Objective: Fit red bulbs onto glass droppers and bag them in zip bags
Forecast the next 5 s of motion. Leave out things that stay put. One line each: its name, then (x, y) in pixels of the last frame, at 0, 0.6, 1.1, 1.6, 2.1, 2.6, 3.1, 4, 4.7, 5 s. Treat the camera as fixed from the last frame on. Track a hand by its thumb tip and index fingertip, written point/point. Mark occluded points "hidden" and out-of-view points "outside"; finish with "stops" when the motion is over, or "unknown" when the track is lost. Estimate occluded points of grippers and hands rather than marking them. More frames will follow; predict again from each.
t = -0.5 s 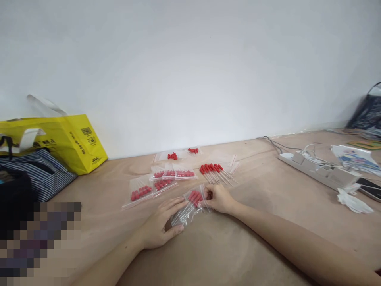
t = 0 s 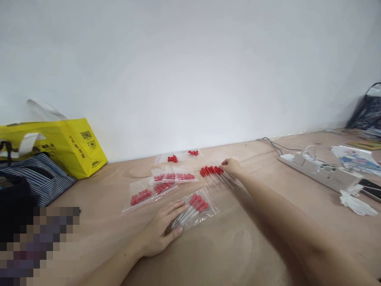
zip bag of red-bulb droppers: (194, 210) (195, 211) (195, 210) (195, 210) (195, 210) (198, 212) (194, 204) (193, 197) stops
glass dropper with red bulb: (227, 175) (230, 169) (226, 186) (204, 209) (200, 215) hidden hidden hidden hidden hidden
left hand: (181, 229)/(189, 207) (181, 231)/(188, 207) (182, 230)/(189, 206) (183, 231)/(189, 207) (183, 231)/(189, 207) (182, 214)/(194, 207) (193, 227)/(197, 220) (184, 211)/(187, 213) (195, 211)/(195, 213) (184, 212)/(188, 210)
right hand: (220, 168)/(221, 169) (229, 158)/(229, 159) (227, 177)/(231, 178) (213, 207)/(211, 204) (211, 215)/(211, 209) (218, 211)/(219, 209) (211, 211)/(209, 210) (208, 207)/(213, 209) (206, 210)/(209, 213) (207, 210)/(208, 212)

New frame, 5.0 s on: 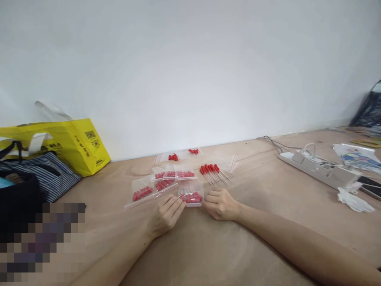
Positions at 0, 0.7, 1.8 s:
zip bag of red-bulb droppers: (190, 195) (190, 202) (149, 187)
left hand: (182, 207)/(187, 206) (179, 200)/(179, 195) (160, 176)/(156, 175)
right hand: (205, 206)/(206, 208) (208, 206)/(206, 210) (229, 157)/(232, 159)

